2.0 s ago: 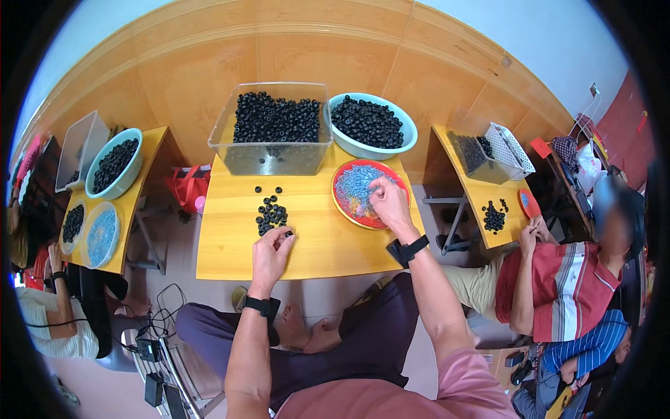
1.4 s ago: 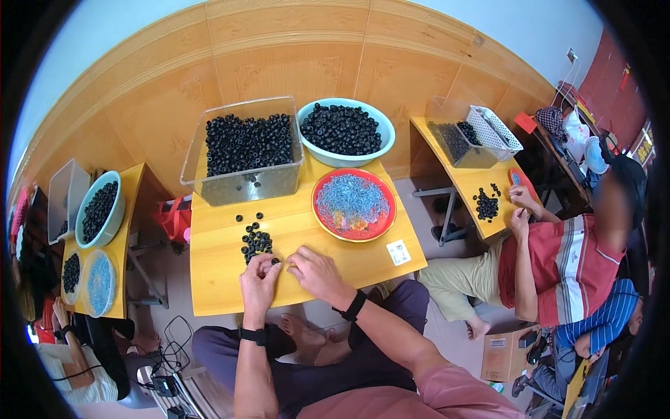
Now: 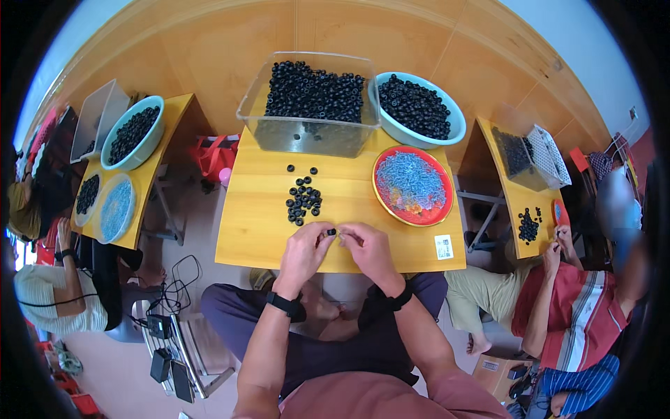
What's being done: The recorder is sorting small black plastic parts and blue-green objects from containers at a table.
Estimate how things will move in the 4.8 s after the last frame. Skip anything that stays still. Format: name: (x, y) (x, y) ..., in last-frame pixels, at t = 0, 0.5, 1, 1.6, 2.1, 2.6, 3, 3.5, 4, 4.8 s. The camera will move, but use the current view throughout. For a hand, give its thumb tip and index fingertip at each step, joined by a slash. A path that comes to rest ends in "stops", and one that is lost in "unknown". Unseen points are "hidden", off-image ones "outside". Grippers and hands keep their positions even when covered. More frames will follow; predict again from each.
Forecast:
small black plastic insert: hidden hidden hidden (338, 209) (334, 227) (336, 229) hidden hidden hidden hidden
right hand: (344, 235)/(341, 229) (339, 236)/(341, 231) (328, 205)/(318, 198) (343, 212)/(340, 206) (340, 227)/(338, 221) (341, 232)/(339, 227) (341, 232)/(339, 226) (343, 230)/(339, 226) (339, 228)/(337, 227) (333, 234)/(335, 228)

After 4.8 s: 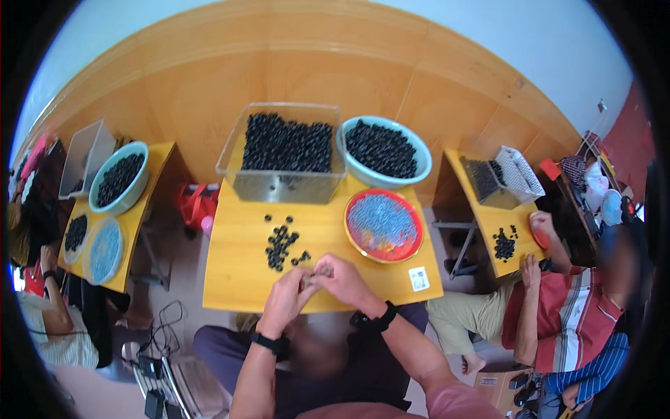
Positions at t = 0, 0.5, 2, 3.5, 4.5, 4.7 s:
black plastic wheel: (295, 262) (295, 262) (297, 260) (317, 280) stops
left hand: (319, 286)/(309, 274) (325, 290)/(311, 285) (274, 257)/(277, 261) (316, 286)/(311, 279) stops
right hand: (314, 277)/(316, 271) (314, 281)/(319, 281) (301, 265)/(299, 257) (393, 240)/(388, 237) (399, 248)/(397, 244) (396, 243)/(396, 236)

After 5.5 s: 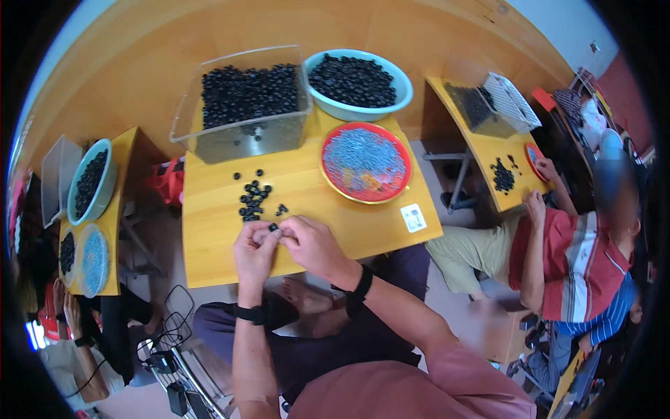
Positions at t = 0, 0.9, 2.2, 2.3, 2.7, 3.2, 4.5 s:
black plastic wheel: (273, 227) (286, 226) (277, 219) (278, 219) (282, 221) (285, 223) (288, 225)
small translucent blue pin: (278, 234) (294, 226) hidden hidden hidden hidden hidden
left hand: (277, 231)/(269, 224) (287, 231)/(280, 225) (279, 223)/(274, 218) (280, 223)/(275, 218) (285, 226)/(279, 221) stops
right hand: (285, 235)/(285, 228) (298, 221)/(297, 219) (290, 211)/(288, 208) (289, 212)/(288, 209) (291, 218)/(288, 213) (294, 220)/(293, 214) (294, 219)/(293, 217)

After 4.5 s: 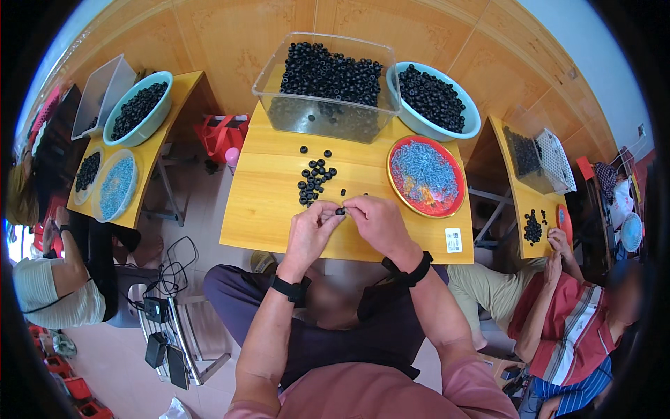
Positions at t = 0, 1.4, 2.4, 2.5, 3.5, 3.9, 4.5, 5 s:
black plastic wheel: hidden hidden hidden hidden (331, 172) (333, 190) (335, 207) (337, 215)
left hand: (340, 216)/(335, 209) (356, 233)/(342, 223) (349, 228)/(339, 225) (347, 225)/(338, 223) (310, 200)/(308, 199) (324, 202)/(320, 192) (335, 213)/(332, 205) (338, 218)/(336, 209)
right hand: (350, 208)/(348, 205) (349, 224)/(351, 220) (365, 219)/(366, 221) (372, 216)/(374, 218) (342, 175)/(335, 167) (338, 196)/(337, 186) (344, 207)/(343, 205) (346, 214)/(346, 210)

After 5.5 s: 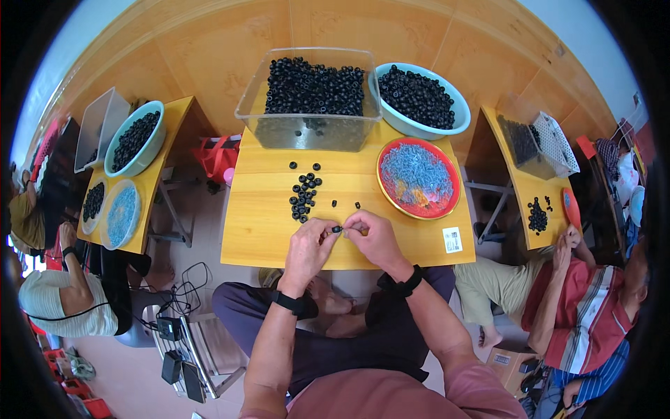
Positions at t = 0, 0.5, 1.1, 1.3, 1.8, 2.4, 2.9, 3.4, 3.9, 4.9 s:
small black plastic insert: hidden hidden hidden hidden (342, 234) (348, 225) (353, 219) stops
small translucent blue pin: hidden hidden hidden hidden hidden hidden hidden (424, 204) (420, 199) (342, 238)
right hand: (347, 230)/(347, 226) (345, 233)/(346, 228) (347, 235)/(347, 230) (347, 235)/(347, 229) (343, 236)/(342, 233) (348, 229)/(351, 226) (393, 221)/(395, 218) (434, 202)/(433, 202) (425, 198)/(424, 194) (344, 237)/(348, 233)

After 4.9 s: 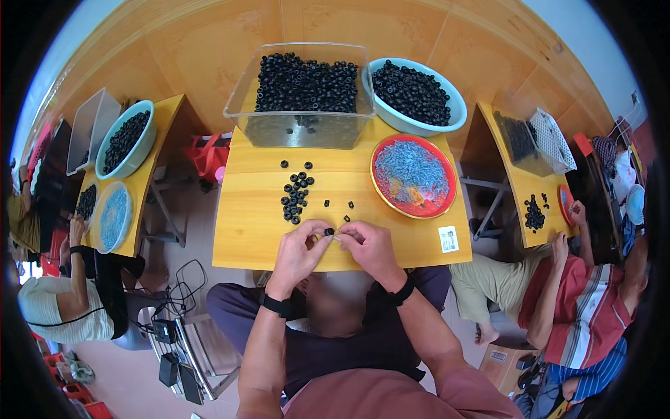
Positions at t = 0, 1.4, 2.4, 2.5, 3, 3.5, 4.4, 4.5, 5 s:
small black plastic insert: (347, 218) (347, 218) (346, 226) (344, 228) (340, 231) hidden hidden hidden hidden
left hand: (329, 238)/(325, 229) (332, 235)/(328, 227) (334, 238)/(332, 227) (335, 238)/(332, 227) (335, 237)/(331, 227) (335, 236)/(329, 228) (334, 234)/(328, 225) (337, 237)/(331, 222) (344, 246)/(333, 234)
right hand: (338, 237)/(342, 232) (357, 216)/(361, 211) (349, 231)/(347, 223) (349, 232)/(347, 224) (347, 233)/(344, 227) (344, 229)/(340, 224) (341, 228)/(340, 214) (339, 226)/(341, 214) (342, 238)/(344, 237)

